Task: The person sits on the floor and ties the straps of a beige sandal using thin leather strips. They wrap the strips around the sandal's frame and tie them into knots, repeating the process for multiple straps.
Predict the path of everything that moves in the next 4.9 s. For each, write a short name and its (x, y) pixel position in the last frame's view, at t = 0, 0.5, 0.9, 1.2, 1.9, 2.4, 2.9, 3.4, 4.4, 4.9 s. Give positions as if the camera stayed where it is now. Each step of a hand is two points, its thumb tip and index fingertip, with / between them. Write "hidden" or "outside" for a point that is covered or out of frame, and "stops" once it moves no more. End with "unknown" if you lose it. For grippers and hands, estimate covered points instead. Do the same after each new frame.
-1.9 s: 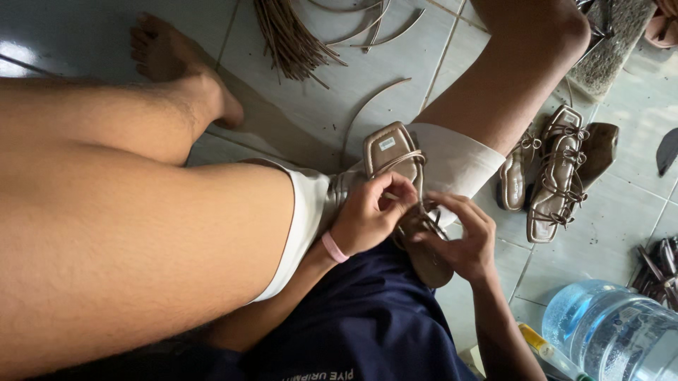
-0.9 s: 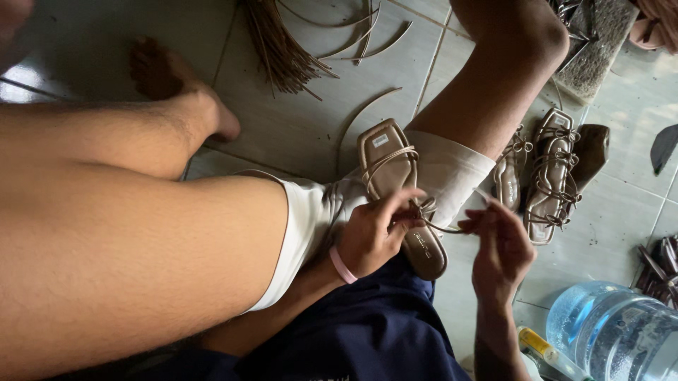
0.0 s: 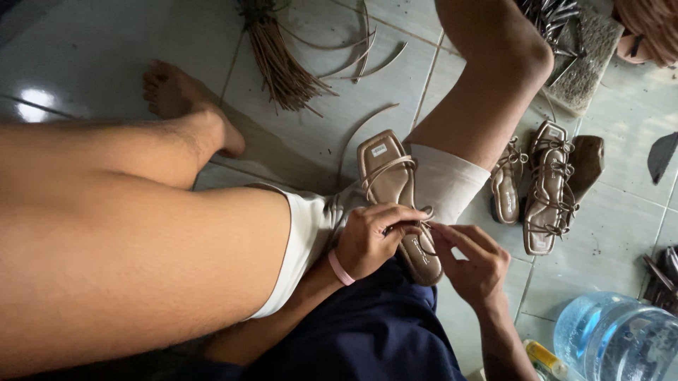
beige square-toe sandal: (399, 204) (400, 205) (396, 208) (398, 211) (398, 216) (402, 202) (405, 198) (413, 174) (406, 167) (398, 163)
thin leather strip: (426, 229) (426, 222) (424, 222) (429, 221) (430, 233) (423, 192) (427, 190) (423, 179) (429, 189) (423, 191)
left hand: (410, 224)/(424, 213) (419, 228)/(420, 210) (408, 221)/(408, 199) (410, 224)/(423, 220) (416, 241)/(426, 206) (405, 197)/(422, 180) (416, 202)/(438, 186) (425, 201)/(431, 169) (423, 200)/(417, 165) (417, 196)/(409, 170)
right hand: (435, 233)/(436, 222) (431, 219)/(428, 208) (442, 218)/(445, 207) (446, 206)/(443, 201) (439, 225)/(429, 219) (433, 234)/(454, 215) (441, 211)/(446, 208) (447, 202)/(452, 195) (464, 199)/(461, 182) (438, 218)/(441, 199)

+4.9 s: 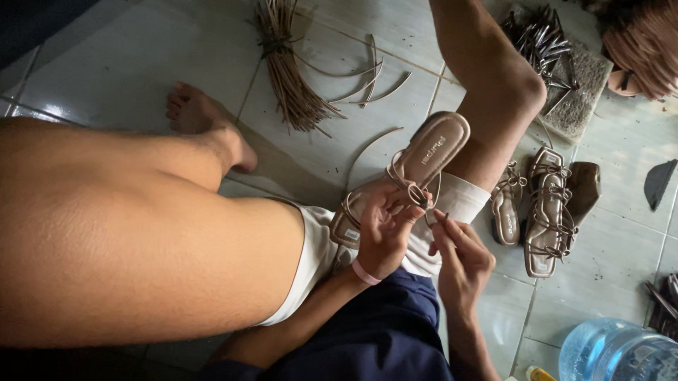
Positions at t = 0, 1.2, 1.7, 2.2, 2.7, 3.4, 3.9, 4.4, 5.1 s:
beige square-toe sandal: (402, 180) (408, 186) (410, 196) (408, 205) (406, 217) (406, 236) (406, 235) (407, 233) (424, 218)
thin leather strip: (425, 205) (430, 214) (432, 217) (431, 219) (436, 232) (431, 250) (429, 248) (431, 249) (446, 237)
left hand: (420, 209)/(412, 186) (427, 224)/(421, 196) (430, 228)/(427, 208) (426, 228)/(426, 204) (417, 239)/(428, 232) (421, 243)/(427, 238) (426, 252)/(429, 236) (421, 241)/(423, 238) (423, 218)/(425, 213)
right hand: (440, 231)/(442, 214) (445, 224)/(449, 217) (444, 224)/(446, 221) (445, 228)/(447, 224) (441, 239)/(457, 227) (445, 269)/(445, 242) (440, 258)/(443, 254) (440, 250)/(425, 221) (451, 229)/(453, 227)

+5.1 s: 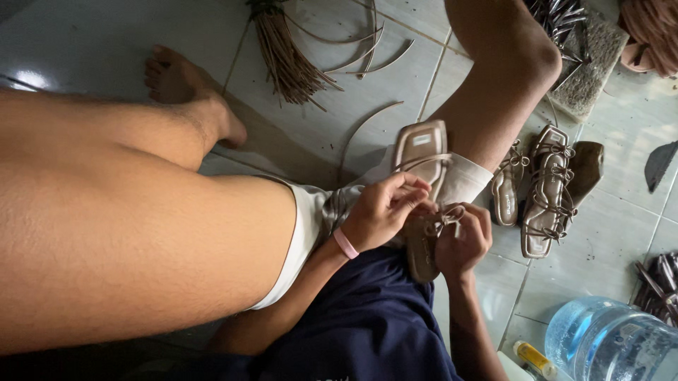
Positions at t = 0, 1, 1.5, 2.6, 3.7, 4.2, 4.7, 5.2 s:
beige square-toe sandal: (422, 197) (416, 200) (415, 200) (411, 200) (403, 201) (404, 199) (401, 196) (396, 190)
thin leather strip: (444, 218) (431, 213) (428, 213) (421, 214) (413, 205) (415, 214) (416, 206) (405, 200)
left hand: (422, 198)/(424, 192) (421, 201)/(423, 201) (413, 203)/(414, 204) (406, 205)/(403, 205) (403, 195)/(396, 199) (393, 201)/(397, 200) (415, 223)/(409, 193) (410, 202)/(410, 188)
right hand: (449, 209)/(451, 207) (426, 213)/(435, 201) (424, 216)/(430, 203) (412, 221)/(419, 208) (404, 209)/(409, 198) (404, 214)/(410, 206) (418, 213)/(422, 205) (414, 210)/(417, 203)

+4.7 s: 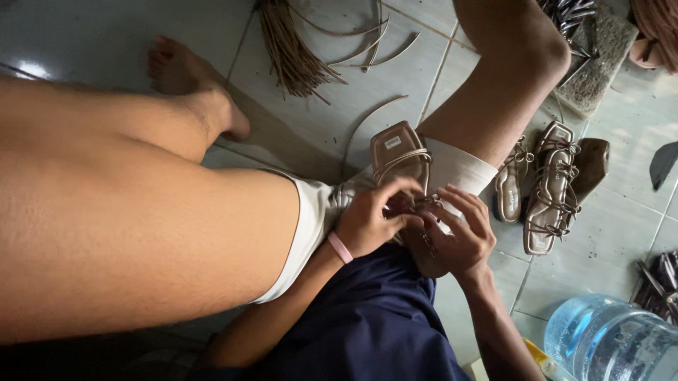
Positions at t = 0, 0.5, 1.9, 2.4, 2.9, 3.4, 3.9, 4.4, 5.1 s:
beige square-toe sandal: (409, 194) (404, 188) (399, 185) stops
thin leather strip: (424, 204) (413, 198) (420, 191) (417, 195) (420, 196) (421, 200) (425, 195) (419, 195) (418, 202)
left hand: (422, 222)/(417, 191) (417, 201)/(418, 185) (402, 196)/(414, 186) (406, 188)/(411, 188) (405, 197)/(407, 194) (403, 192)/(399, 196) (417, 201)/(415, 198) (410, 187)/(400, 193) (410, 194)/(402, 204)
right hand: (425, 212)/(430, 203) (421, 208)/(424, 202) (410, 220)/(411, 211) (413, 220)/(421, 203) (408, 216)/(417, 203) (412, 228)/(417, 226) (412, 220)/(422, 200) (418, 220)/(421, 211) (418, 215)/(421, 214)

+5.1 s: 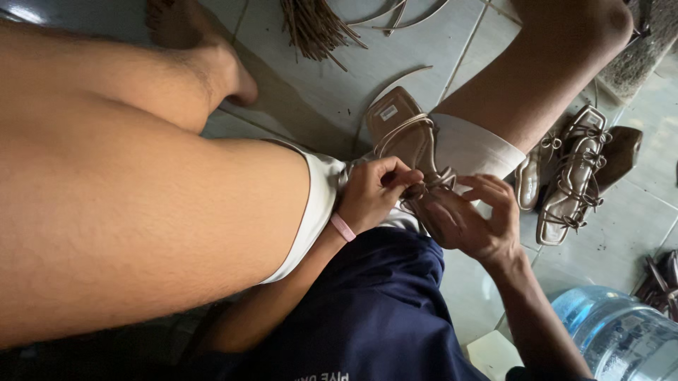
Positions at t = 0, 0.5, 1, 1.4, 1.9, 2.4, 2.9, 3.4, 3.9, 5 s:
beige square-toe sandal: (412, 164) (408, 163) (407, 162) (406, 163) (412, 167) (410, 171) (423, 155) (419, 161) stops
left hand: (424, 175)/(413, 185) (420, 173)/(404, 180) (406, 164)/(398, 166) (416, 185)/(417, 166) (426, 191)/(421, 151) (430, 190)/(424, 138) (424, 175)/(425, 144) (434, 181)/(420, 146) (430, 184)/(435, 151) (410, 174)/(437, 148)
right hand: (431, 198)/(435, 197) (420, 185)/(427, 180) (420, 192)/(424, 174) (422, 197)/(426, 188) (436, 193)/(442, 181) (444, 186)/(439, 174) (455, 179)/(458, 170) (451, 180)/(455, 172) (453, 175)/(454, 172) (446, 177)/(439, 170)

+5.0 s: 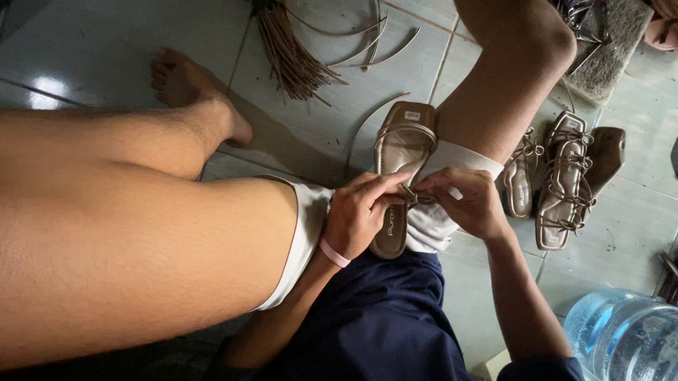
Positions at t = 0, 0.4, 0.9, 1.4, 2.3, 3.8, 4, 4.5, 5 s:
beige square-toe sandal: (399, 177) (399, 180) (397, 181) (393, 181) (395, 182) (448, 194) (429, 188) (450, 175) (447, 172)
thin leather strip: (415, 196) (413, 193) (412, 192) (411, 192) (413, 191) (473, 218) (428, 200) (453, 177) (456, 167)
left hand: (391, 191)/(408, 165) (421, 195)/(408, 162) (420, 198)/(408, 177) (418, 199)/(403, 181) (402, 196)/(414, 160) (450, 234)/(469, 209) (423, 207)/(426, 170) (389, 150)/(388, 132) (409, 141)/(406, 122)
right hand: (432, 190)/(422, 184) (426, 192)/(422, 185) (422, 189)/(417, 186) (420, 186)/(416, 185) (429, 198)/(426, 186) (437, 226)/(439, 198) (438, 226)/(437, 198) (447, 210)/(462, 178) (484, 204)/(473, 173)

